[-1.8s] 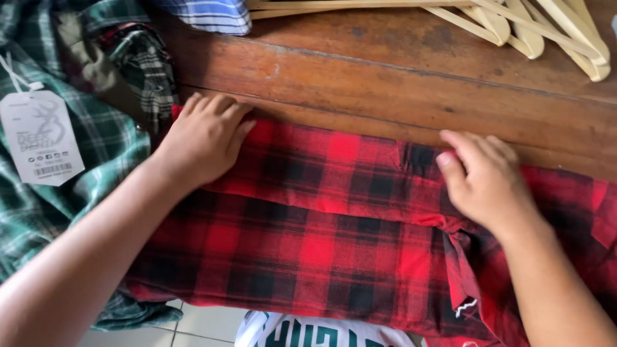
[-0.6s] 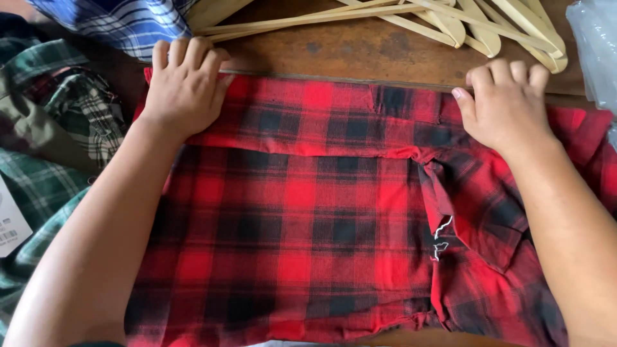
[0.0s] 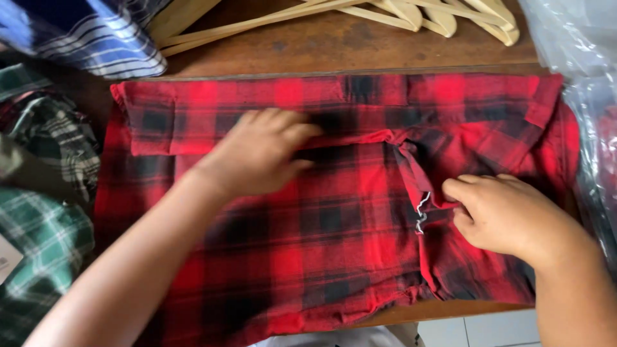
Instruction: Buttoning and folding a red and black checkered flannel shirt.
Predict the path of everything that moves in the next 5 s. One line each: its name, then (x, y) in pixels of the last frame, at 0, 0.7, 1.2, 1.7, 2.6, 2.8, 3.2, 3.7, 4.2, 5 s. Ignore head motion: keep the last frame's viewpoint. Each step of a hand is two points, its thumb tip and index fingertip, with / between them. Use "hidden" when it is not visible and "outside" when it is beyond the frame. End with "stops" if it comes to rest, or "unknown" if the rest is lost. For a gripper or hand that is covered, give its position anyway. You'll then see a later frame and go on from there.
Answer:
red and black checkered flannel shirt: (333, 200) (329, 197) (326, 198) (322, 195) (326, 197) (324, 198) (331, 209) (340, 219) (341, 215) (330, 215)
left hand: (306, 163)/(316, 126) (417, 156)/(417, 140) (409, 122)/(396, 99) (433, 173)/(429, 165) (418, 169)/(430, 139) (419, 167)/(423, 120) (355, 175)/(346, 130) (263, 137)/(245, 143) (290, 141)/(280, 104) (320, 122)/(303, 91)
right hand: (462, 216)/(466, 207) (524, 183)/(500, 151) (494, 113)/(489, 116) (507, 122)/(505, 119) (433, 137)/(432, 103) (466, 124)/(475, 95) (470, 133)/(479, 104) (460, 130)/(469, 103) (299, 137)/(298, 102) (315, 133)/(309, 104)

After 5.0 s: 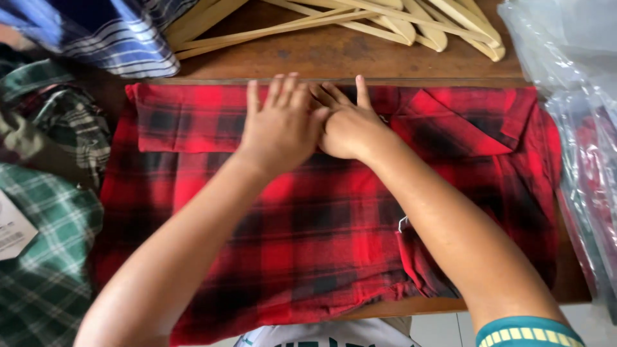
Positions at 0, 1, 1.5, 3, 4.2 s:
red and black checkered flannel shirt: (328, 200) (319, 190) (328, 193) (327, 210) (327, 202)
left hand: (319, 112)/(305, 84) (421, 126)/(413, 95) (386, 162)/(374, 115) outside/(175, 331) (412, 271)/(422, 215)
right hand: (315, 124)/(310, 98) (462, 94)/(480, 75) (500, 110)/(510, 86) outside (514, 340)/(497, 300)

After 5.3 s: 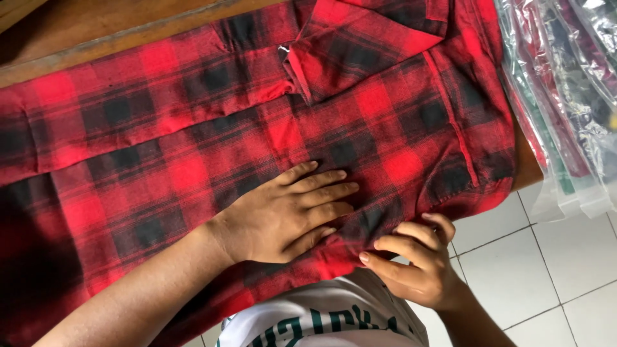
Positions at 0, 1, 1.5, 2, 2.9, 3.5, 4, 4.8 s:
red and black checkered flannel shirt: (251, 164) (243, 169) (250, 168) (223, 153) (211, 145) (222, 130) (225, 129) (228, 123)
left hand: (329, 233)/(350, 206) (281, 304)/(305, 272) outside/(159, 311) outside (143, 247)/(114, 201) (37, 224)/(0, 186) outside outside
right hand: (365, 255)/(363, 256) (457, 223)/(474, 205) (530, 261)/(517, 246) (541, 108)/(512, 70) (291, 184)/(281, 171) (284, 146)/(257, 123) (275, 108)/(278, 104) (465, 64)/(467, 66)

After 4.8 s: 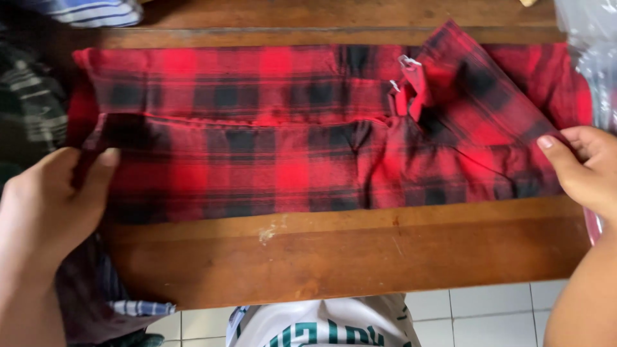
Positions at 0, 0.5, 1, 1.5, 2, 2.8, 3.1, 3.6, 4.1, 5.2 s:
red and black checkered flannel shirt: (328, 127) (321, 133) (335, 136) (333, 133) (325, 133) (305, 142) (300, 142) (301, 139) (296, 143) (292, 144)
left hand: (107, 161)/(90, 188) (110, 173)/(84, 198) (273, 187)/(274, 154) (325, 204)/(311, 143) (267, 198)/(259, 149) (218, 192)/(204, 153) (182, 185)/(171, 152) (167, 140)/(165, 138) (118, 174)/(101, 181) (89, 170)/(84, 200)
right hand: (547, 140)/(547, 143) (555, 142)/(565, 152) (429, 170)/(432, 148) (383, 193)/(378, 144) (506, 171)/(517, 135) (241, 202)/(227, 161) (247, 180)/(232, 139) (265, 137)/(265, 133) (274, 164)/(283, 159) (291, 200)/(278, 200)

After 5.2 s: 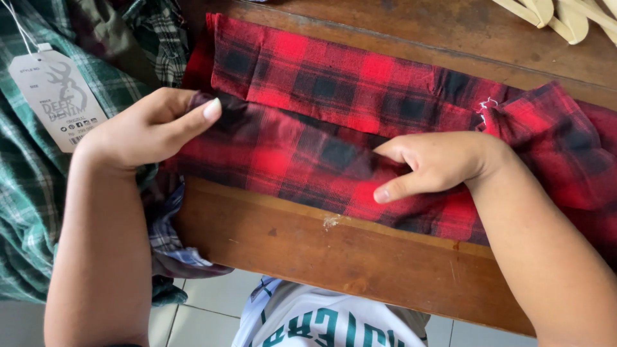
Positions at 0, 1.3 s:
left hand: (214, 119)/(200, 144) (191, 156)/(180, 181)
right hand: (384, 199)/(365, 195) (399, 221)/(366, 218)

